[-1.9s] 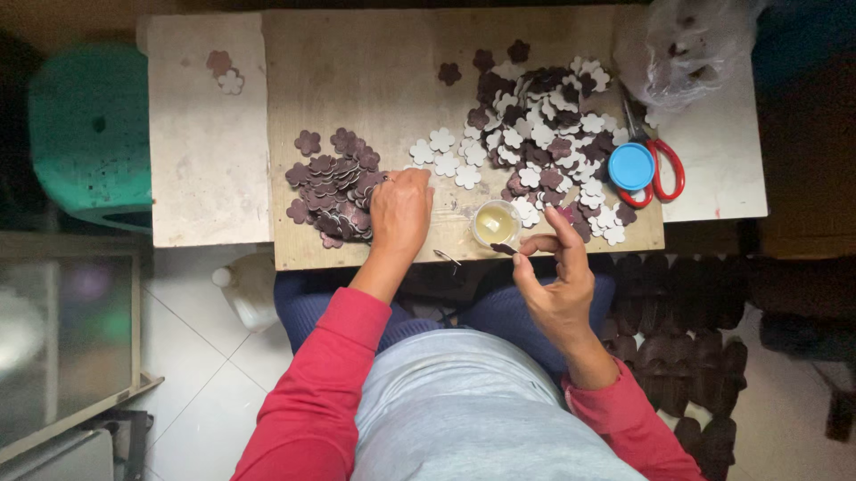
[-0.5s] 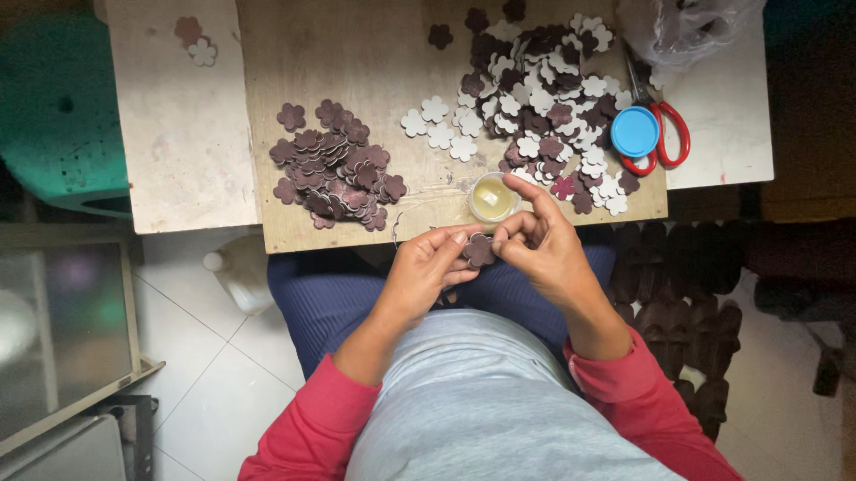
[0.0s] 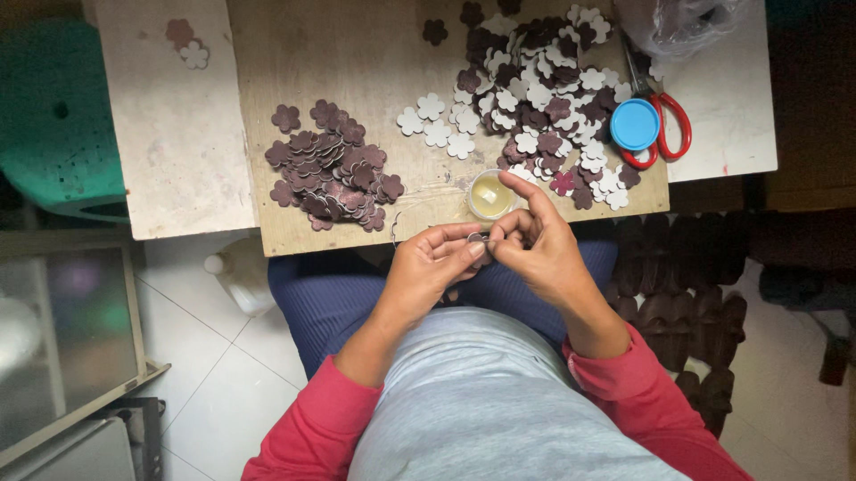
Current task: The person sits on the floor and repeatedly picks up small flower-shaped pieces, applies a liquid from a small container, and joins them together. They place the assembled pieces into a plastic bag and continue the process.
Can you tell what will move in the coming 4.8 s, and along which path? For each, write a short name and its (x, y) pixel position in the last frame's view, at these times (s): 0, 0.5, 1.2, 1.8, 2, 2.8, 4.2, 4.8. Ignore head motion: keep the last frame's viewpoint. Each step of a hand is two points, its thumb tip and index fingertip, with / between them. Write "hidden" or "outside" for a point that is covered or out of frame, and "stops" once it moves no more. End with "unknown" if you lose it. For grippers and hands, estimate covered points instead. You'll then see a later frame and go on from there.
brown and white flower piece: (477, 242) (474, 242) (481, 236) (478, 234) (474, 239) hidden (368, 119) (368, 119)
left hand: (474, 249)/(478, 228) (470, 252)/(473, 228) (474, 244)/(468, 213) (464, 237)/(458, 213) (472, 241)/(463, 213) (389, 177)/(363, 137) (434, 219)/(433, 206) (441, 221)/(438, 194)
right hand: (491, 244)/(504, 178) (489, 248)/(505, 180) (499, 236)/(508, 184) (485, 243)/(496, 189) (481, 252)/(493, 192) (559, 161)/(610, 104) (474, 228)/(494, 200) (495, 248)/(503, 228)

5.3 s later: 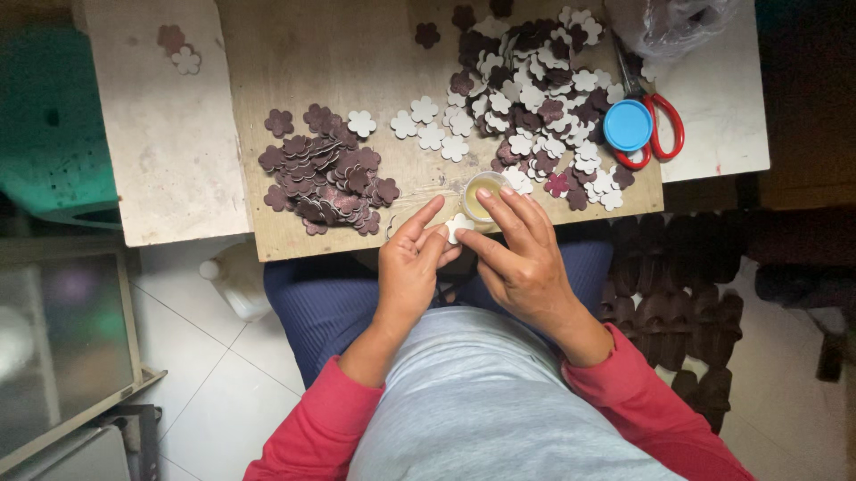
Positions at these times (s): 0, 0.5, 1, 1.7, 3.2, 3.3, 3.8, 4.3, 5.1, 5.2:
brown and white flower piece: (459, 227) (457, 233) (469, 238) (506, 216) (473, 245) (474, 243) (471, 243) (464, 241) (472, 241) (472, 242)
brown and white flower piece: (455, 148) (455, 148) (455, 148) (456, 147) (464, 247) (465, 246) (467, 246) hidden hidden hidden
left hand: (443, 230)/(442, 198) (444, 231)/(440, 198) (452, 235)/(453, 205) (445, 156)/(448, 147) (450, 236)/(469, 223) (451, 235)/(470, 222) (449, 234)/(469, 223) (464, 241)/(461, 225) stops
right hand: (486, 253)/(463, 229) (486, 249)/(463, 227) (489, 239)/(501, 203) (523, 223)/(562, 174) (493, 239)/(507, 181) (497, 237)/(510, 180) (491, 238)/(511, 180) (497, 229)/(524, 174) (491, 239)/(515, 179) (492, 241)/(516, 179)

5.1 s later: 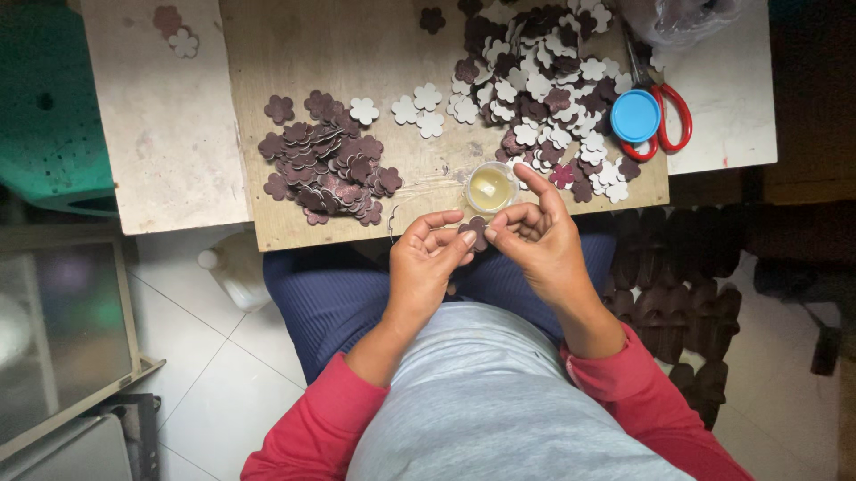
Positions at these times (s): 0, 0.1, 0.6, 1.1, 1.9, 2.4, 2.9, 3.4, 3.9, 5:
brown and white flower piece: (475, 232) (475, 233) (476, 234) (474, 230) (397, 157) stops
brown and white flower piece: hidden hidden hidden hidden hidden hidden hidden (556, 150) (450, 221) (446, 219)
left hand: (469, 236)/(460, 215) (467, 238)/(461, 217) (471, 242)/(466, 219) (472, 240)/(467, 216) (423, 200)/(410, 168) (444, 219)/(436, 196) (449, 223)/(443, 200) (456, 226)/(452, 203) (448, 220)/(448, 207) (437, 224)/(440, 196)
right hand: (494, 231)/(519, 170) (495, 232)/(520, 170) (487, 237)/(509, 174) (487, 232)/(508, 174) (549, 142)/(597, 80) (579, 136)/(621, 93) (538, 170)/(572, 104) (566, 152)/(619, 100) (501, 208)/(512, 168) (484, 241)/(497, 220)

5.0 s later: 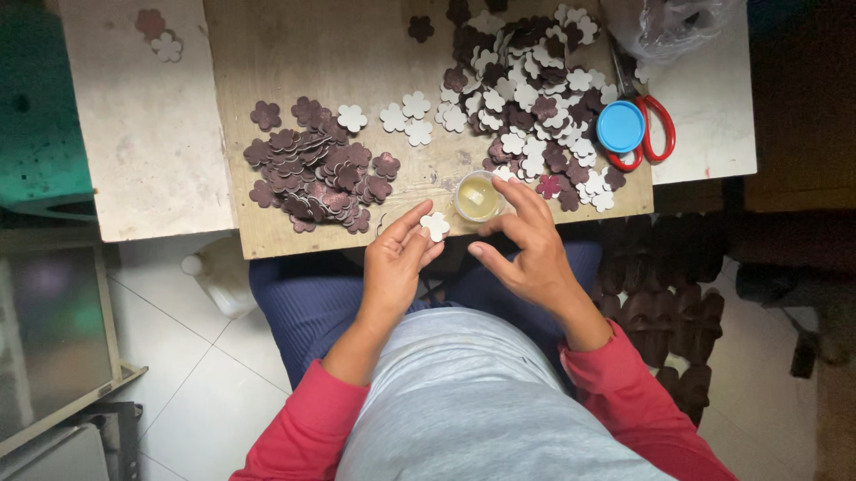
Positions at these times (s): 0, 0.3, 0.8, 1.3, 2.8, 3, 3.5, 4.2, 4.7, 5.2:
brown and white flower piece: (435, 226) (445, 229) (448, 232) (458, 243) (483, 237) (472, 244) (463, 244) (455, 242) stops
brown and white flower piece: (419, 132) (419, 132) (419, 132) (419, 132) (457, 224) (455, 242) (457, 248) hidden hidden hidden
left hand: (426, 231)/(429, 203) (432, 237)/(432, 199) (430, 237)/(427, 202) (442, 242)/(443, 208) (438, 208)/(454, 206) (440, 230)/(459, 225) (442, 235)/(459, 230) (455, 244)/(454, 222) stops
right hand: (472, 249)/(485, 228) (474, 254)/(452, 231) (473, 257)/(450, 238) (485, 244)/(496, 195) (504, 237)/(529, 170) (491, 242)/(510, 173) (482, 240)/(505, 177) (477, 244)/(502, 179) (474, 241)/(497, 179) (472, 250)/(495, 183)

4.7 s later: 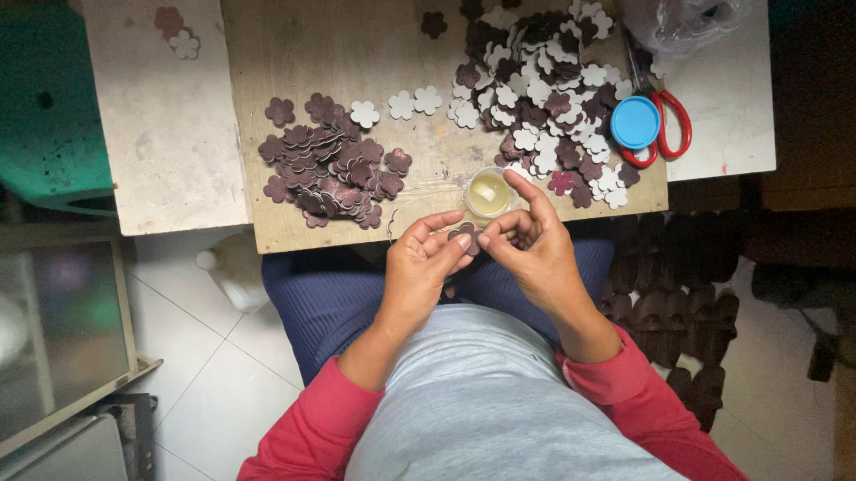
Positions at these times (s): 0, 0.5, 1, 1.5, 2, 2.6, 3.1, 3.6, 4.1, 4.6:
brown and white flower piece: (465, 238) (468, 235) (473, 233) (474, 233) (476, 239) (396, 167) (390, 155) stops
brown and white flower piece: hidden hidden hidden hidden hidden hidden hidden hidden (545, 158) (456, 216)
left hand: (462, 239)/(461, 216) (465, 239)/(463, 214) (470, 238)/(460, 205) (468, 240)/(455, 210) (471, 241)/(459, 211) (409, 177)/(391, 147) (441, 210)/(437, 209) (444, 223)/(441, 220) (473, 219)/(476, 211) (451, 216)/(447, 193)
right hand: (485, 237)/(508, 176) (483, 246)/(507, 179) (482, 246)/(506, 179) (483, 247)/(507, 179) (480, 251)/(500, 183) (544, 201)/(594, 147) (559, 126)/(616, 61) (520, 158)/(542, 80) (548, 151)/(593, 104) (504, 216)/(512, 172)

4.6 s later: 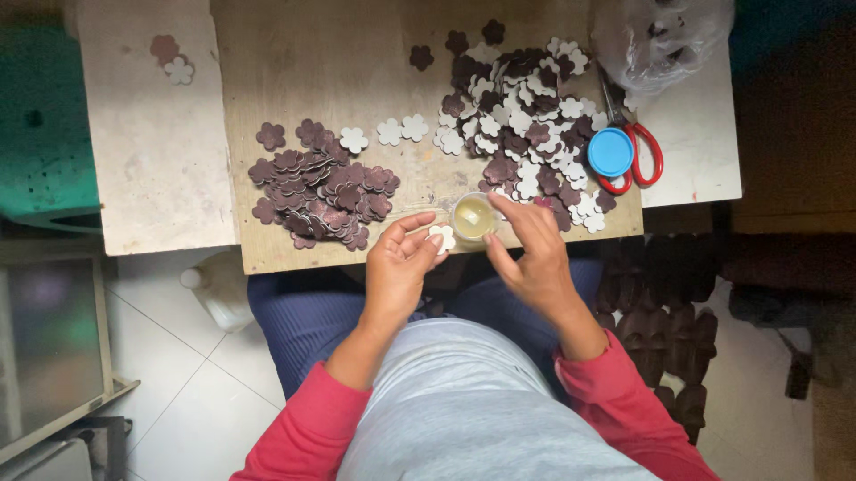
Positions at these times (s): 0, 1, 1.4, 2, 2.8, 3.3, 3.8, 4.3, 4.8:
brown and white flower piece: (441, 238) (433, 237) (445, 244) (447, 250) (463, 265) (466, 265) (490, 227) (484, 232) (460, 261)
brown and white flower piece: (389, 131) (389, 131) (389, 131) (389, 131) (389, 131) (389, 131) (397, 141) (404, 150) (443, 262)
left hand: (437, 238)/(433, 216) (423, 243)/(416, 211) (430, 248)/(429, 213) (432, 252)/(424, 216) (445, 260)/(448, 227) (452, 257)/(456, 225) (408, 127)/(400, 118) (396, 144)/(391, 145) (429, 250)/(445, 250)
right hand: (488, 238)/(495, 197) (470, 272)/(485, 255) (473, 266)/(447, 240) (477, 266)/(455, 243) (479, 263)/(507, 207) (484, 266)/(516, 203) (506, 232)/(551, 171) (502, 233)/(530, 174) (478, 256)/(496, 184)

